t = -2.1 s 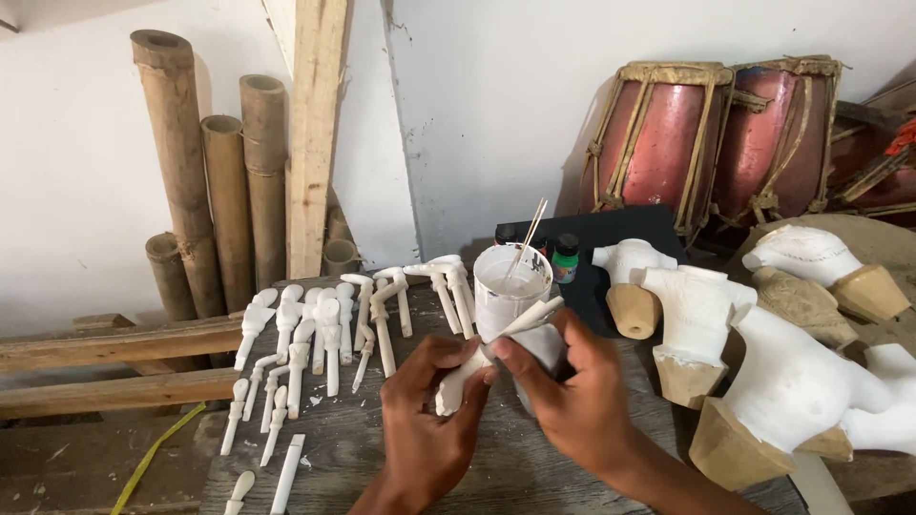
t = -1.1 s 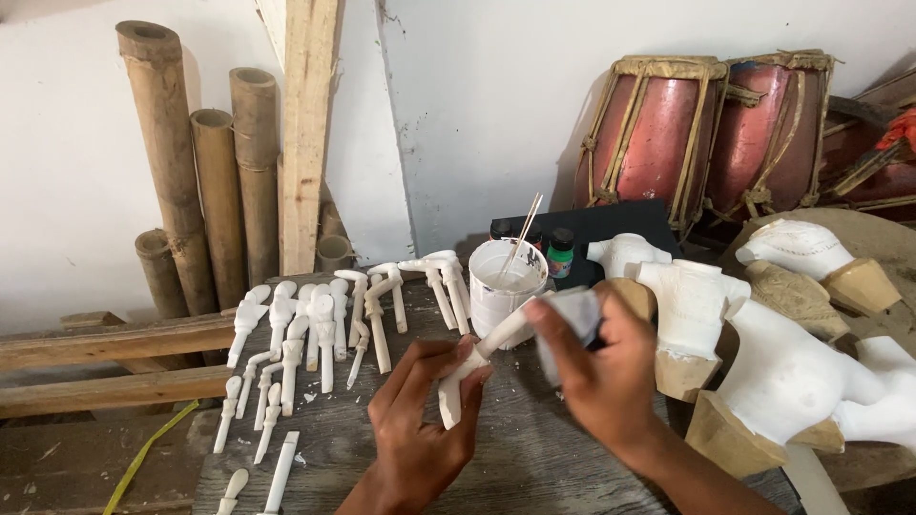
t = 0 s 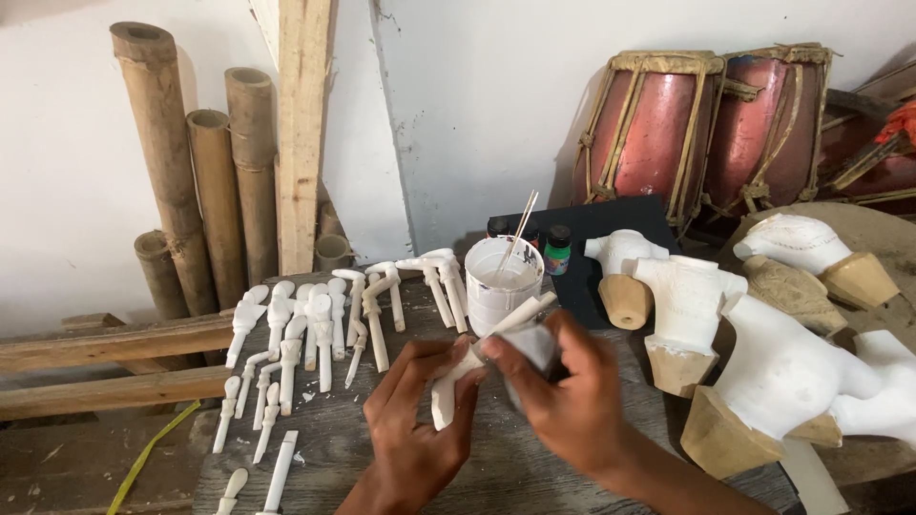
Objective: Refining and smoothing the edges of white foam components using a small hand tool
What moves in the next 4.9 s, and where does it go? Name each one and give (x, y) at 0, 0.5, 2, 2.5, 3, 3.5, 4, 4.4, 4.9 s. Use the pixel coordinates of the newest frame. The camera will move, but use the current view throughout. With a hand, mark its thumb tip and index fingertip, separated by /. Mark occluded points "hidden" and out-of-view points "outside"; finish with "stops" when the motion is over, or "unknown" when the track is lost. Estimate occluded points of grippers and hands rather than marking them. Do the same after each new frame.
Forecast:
folded gray sandpaper: (528, 353) (569, 318) (545, 341) (555, 324) (545, 333) (533, 344) (554, 322) (550, 322) (525, 351)
left hand: (477, 370)/(465, 346) (472, 359)/(452, 340) (481, 368)/(472, 352) (481, 361)/(472, 353) (478, 366)/(472, 348) (478, 362)/(472, 357) (472, 362)/(479, 359) (474, 356)/(476, 355) (475, 358)/(483, 358)
right hand: (493, 364)/(520, 369) (542, 311)/(536, 289) (509, 340)/(537, 340) (520, 317)/(549, 330) (512, 329)/(534, 336) (499, 352)/(524, 354) (519, 315)/(545, 333) (516, 320)/(542, 334) (487, 351)/(527, 363)

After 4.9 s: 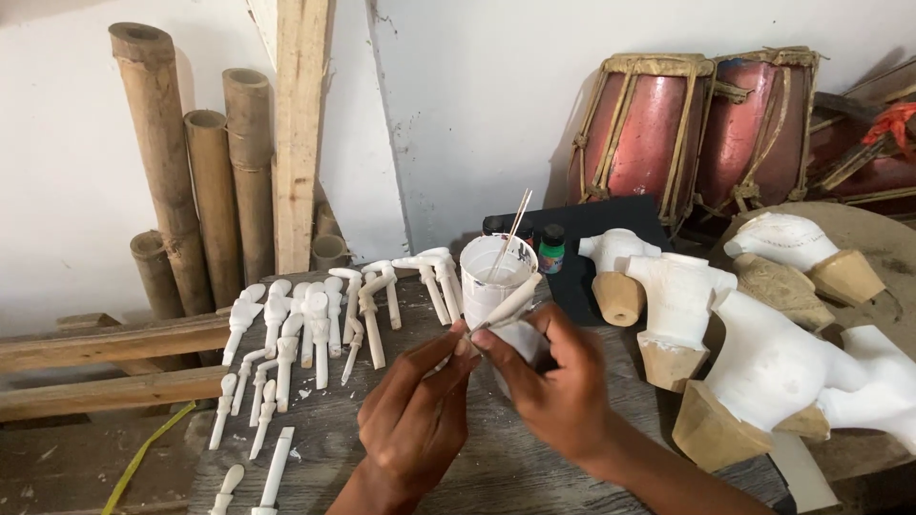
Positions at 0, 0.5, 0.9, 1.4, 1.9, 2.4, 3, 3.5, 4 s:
folded gray sandpaper: (517, 346) (552, 314) (558, 308) (586, 302) (537, 341) (512, 337) (514, 343) (549, 315) (520, 338)
left hand: (467, 352)/(475, 352) (473, 356)/(464, 342) (474, 358)/(464, 340) (453, 348)/(447, 336) (471, 362)/(464, 349) (460, 351)/(455, 349) (460, 351)/(465, 358) stops
right hand: (479, 346)/(519, 358) (517, 315)/(533, 319) (520, 306)/(541, 315) (560, 286)/(582, 304) (500, 336)/(529, 336) (478, 345)/(503, 340) (480, 350)/(503, 345) (519, 322)/(531, 313) (486, 349)/(509, 345)

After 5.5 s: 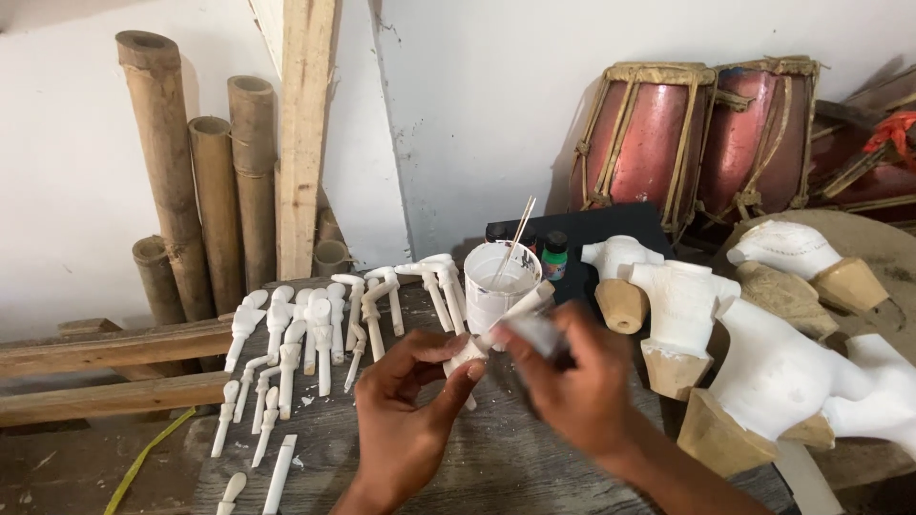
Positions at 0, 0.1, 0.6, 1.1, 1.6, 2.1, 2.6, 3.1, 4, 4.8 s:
white carved puppet forearm with hand: (485, 342) (484, 341) (482, 334) (488, 344) (492, 338) (482, 340) (478, 329) (489, 338) (492, 347) (491, 361)
folded gray sandpaper: (534, 336) (561, 318) (523, 345) (571, 298) (539, 315) (604, 274) (576, 302) (573, 306) (552, 316) (569, 303)
left hand: (479, 368)/(467, 357) (481, 365)/(470, 355) (478, 358)/(469, 359) (483, 385)/(481, 367) (479, 390)/(486, 363) (475, 359)/(469, 354) (474, 351)/(464, 338) (482, 355)/(493, 326) (485, 368)/(496, 346) (472, 362)/(499, 374)
right hand: (504, 345)/(525, 348) (525, 311)/(556, 332) (490, 346)/(530, 359) (541, 286)/(551, 299) (508, 328)/(525, 340) (577, 258)/(610, 295) (542, 295)/(547, 284) (542, 302)/(549, 288) (521, 325)/(550, 328) (533, 294)/(542, 298)

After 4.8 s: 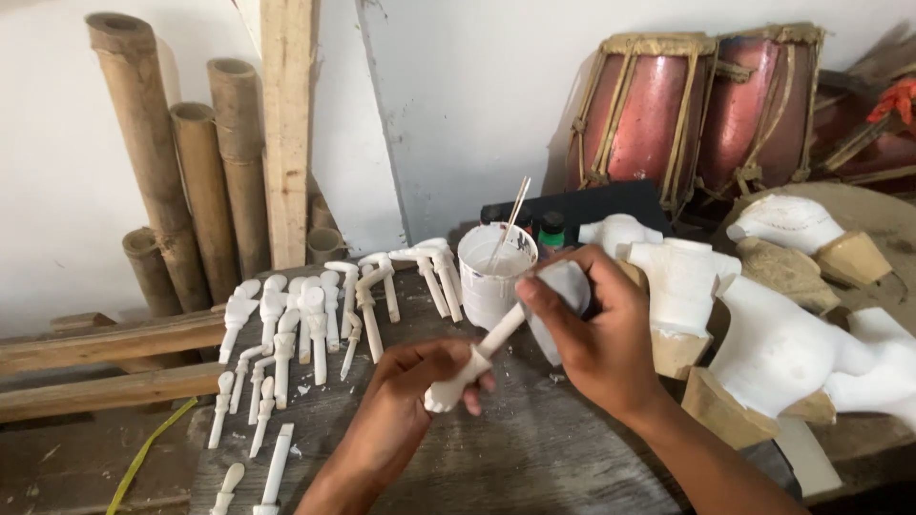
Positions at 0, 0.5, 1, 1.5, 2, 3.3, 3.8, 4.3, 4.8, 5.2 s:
white carved puppet forearm with hand: (484, 352) (490, 347) (485, 335) (471, 335) (467, 322) (487, 335) (483, 331) (483, 334) (485, 337) (469, 321)
folded gray sandpaper: (563, 292) (568, 298) (572, 299) (519, 332) (565, 314) (596, 289) (611, 286) (571, 301) (569, 300) (585, 286)
left hand: (465, 353)/(494, 364) (448, 336)/(488, 348) (482, 355)/(474, 347) (473, 355)/(463, 348) (463, 345)/(453, 344) (484, 358)/(472, 350) (480, 354)/(468, 346) (481, 357)/(469, 337) (480, 357)/(471, 340) (471, 344)/(460, 328)
right hand: (525, 283)/(536, 287) (532, 285)/(557, 285) (536, 289)/(578, 281) (483, 337)/(503, 320) (530, 319)/(552, 307) (567, 270)/(556, 298) (595, 258)/(590, 300) (544, 288)/(527, 293) (541, 288)/(522, 289) (593, 256)/(540, 294)

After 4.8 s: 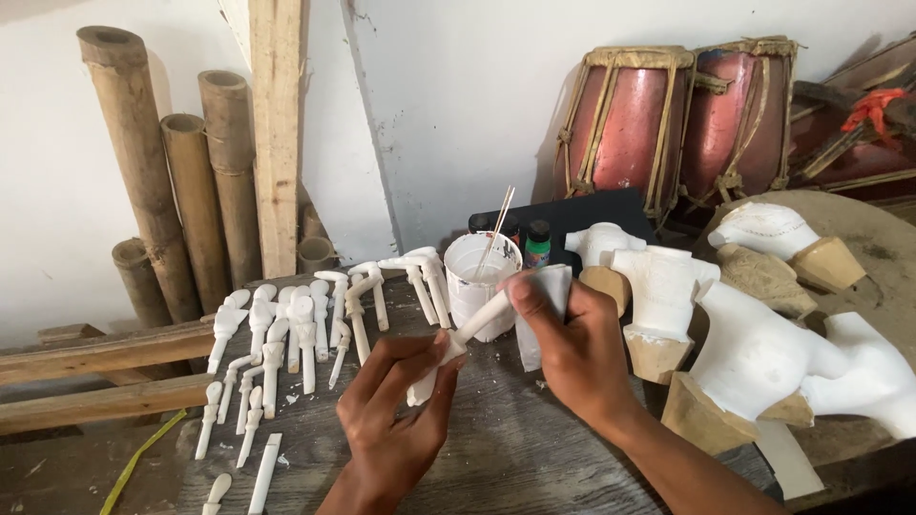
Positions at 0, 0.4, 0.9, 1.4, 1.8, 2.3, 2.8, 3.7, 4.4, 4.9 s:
white carved puppet forearm with hand: (461, 338) (447, 323) (456, 336) (467, 335) (476, 340) (453, 325) (469, 343) (450, 328) (461, 333) (461, 333)
folded gray sandpaper: (544, 300) (558, 286) (549, 293) (522, 310) (550, 303) (554, 298) (531, 308) (553, 287) (515, 312) (503, 319)
left hand: (457, 358)/(448, 341) (449, 345)/(437, 330) (452, 353)/(445, 345) (459, 355)/(458, 346) (468, 359)/(462, 350) (449, 352)/(438, 341) (454, 362)/(452, 361) (431, 346)/(430, 351) (448, 352)/(446, 345) (452, 356)/(446, 354)
right hand: (516, 290)/(500, 291) (562, 257)/(516, 295) (512, 281)/(512, 280) (488, 306)/(498, 311) (533, 283)/(521, 323) (563, 282)/(524, 250) (495, 314)/(500, 304) (550, 273)/(559, 293) (486, 313)/(520, 315) (473, 331)/(496, 328)

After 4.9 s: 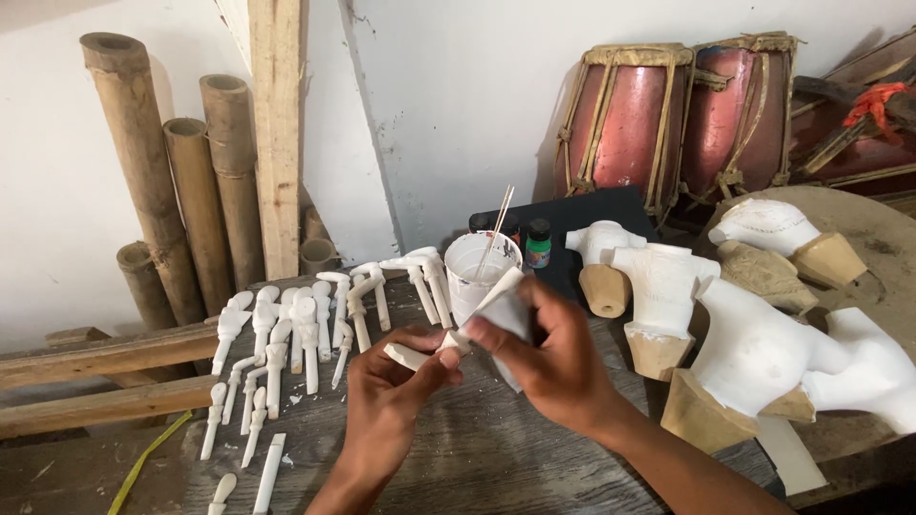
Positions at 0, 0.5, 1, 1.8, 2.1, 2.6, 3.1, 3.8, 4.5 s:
white carved puppet forearm with hand: (462, 333) (461, 329) (464, 331) (436, 317) (459, 329) (442, 322) (399, 309) (398, 307) (454, 318)
folded gray sandpaper: (504, 319) (501, 318) (520, 305) (562, 289) (510, 312) (536, 287) (493, 324) (481, 340) (490, 346)
left hand: (453, 356)/(448, 354) (454, 352)/(450, 344) (457, 356)/(449, 351) (428, 340)/(428, 328) (455, 356)/(440, 356) (444, 352)/(426, 332) (395, 331)/(383, 285) (399, 329)/(399, 301) (442, 359)/(446, 330)
right hand: (474, 331)/(496, 328) (472, 332)/(503, 339) (494, 311)/(525, 326) (534, 287)/(565, 311) (479, 327)/(510, 334) (510, 291)/(510, 259) (463, 328)/(492, 347) (451, 347)/(470, 348) (462, 353)/(480, 348)

